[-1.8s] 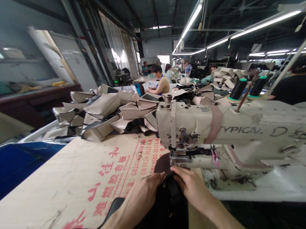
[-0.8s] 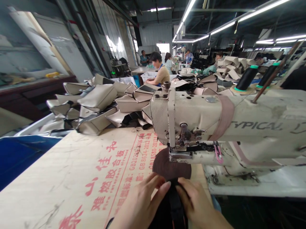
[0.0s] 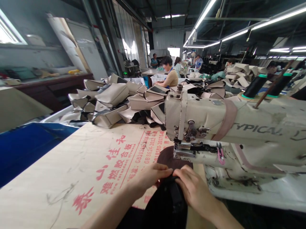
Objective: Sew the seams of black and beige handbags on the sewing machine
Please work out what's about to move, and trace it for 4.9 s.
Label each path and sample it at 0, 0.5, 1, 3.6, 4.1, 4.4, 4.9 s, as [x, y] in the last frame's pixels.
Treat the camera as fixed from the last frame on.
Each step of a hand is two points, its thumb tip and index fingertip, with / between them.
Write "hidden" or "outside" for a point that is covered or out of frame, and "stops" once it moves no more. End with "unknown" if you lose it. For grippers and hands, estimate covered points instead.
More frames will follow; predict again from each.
black and beige handbag: [164, 206] [159, 202] [164, 189] [154, 157] [148, 160] [139, 160] [140, 159]
left hand: [173, 170]/[167, 179] [153, 179]/[160, 180] [162, 173]/[171, 165] unknown
right hand: [178, 180]/[172, 179] [179, 171]/[174, 171] [178, 169]/[174, 168] [172, 150]/[168, 152] [173, 149]/[169, 152] unknown

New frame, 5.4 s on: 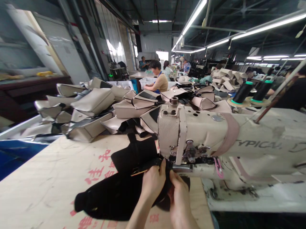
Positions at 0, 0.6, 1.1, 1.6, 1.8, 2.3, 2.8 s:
black and beige handbag: [127, 184] [131, 177] [130, 176] [129, 178] [129, 178] [128, 180] [127, 181]
left hand: [164, 163]/[165, 171] [164, 160]/[165, 168] [164, 160]/[164, 167] [164, 160]/[164, 168] [164, 160]/[164, 169] [164, 162]/[166, 165] [165, 161]/[166, 163]
right hand: [170, 171]/[167, 171] [171, 168]/[167, 175] [288, 198]/[294, 181] [280, 200]/[287, 188] [278, 199]/[285, 188] [172, 175]/[174, 169] [174, 164]/[167, 169]

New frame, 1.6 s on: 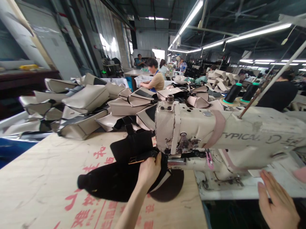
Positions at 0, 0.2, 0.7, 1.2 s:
right hand: [259, 187]/[265, 176] [258, 186]/[263, 176] [167, 168]/[168, 163] [169, 158]/[162, 164]

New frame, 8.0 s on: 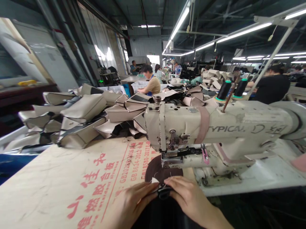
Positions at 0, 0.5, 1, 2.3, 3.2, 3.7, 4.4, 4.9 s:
black and beige handbag: [160, 211] [162, 212] [161, 223] [160, 226] [146, 190] [141, 185] [130, 195] [129, 186]
left hand: [155, 196]/[161, 187] [165, 182]/[156, 198] [161, 191]/[155, 204] [156, 201]/[164, 199] unknown
right hand: [171, 193]/[163, 183] [171, 202]/[176, 210] [173, 203]/[162, 195] [172, 202]/[162, 201] [162, 168]/[157, 174] [162, 163]/[158, 167] [160, 167]/[158, 164] [162, 163]/[158, 165]

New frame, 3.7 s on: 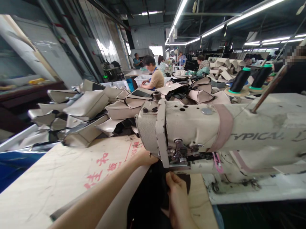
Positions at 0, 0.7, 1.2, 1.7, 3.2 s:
black and beige handbag: [141, 200] [129, 211] [127, 202] [128, 201] [126, 207]

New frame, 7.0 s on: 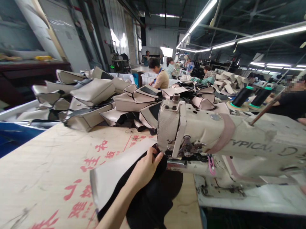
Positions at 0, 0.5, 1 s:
black and beige handbag: [134, 191] [133, 189] [110, 217]
left hand: [160, 156]/[159, 157] [159, 150]/[156, 142] [132, 193]/[129, 188]

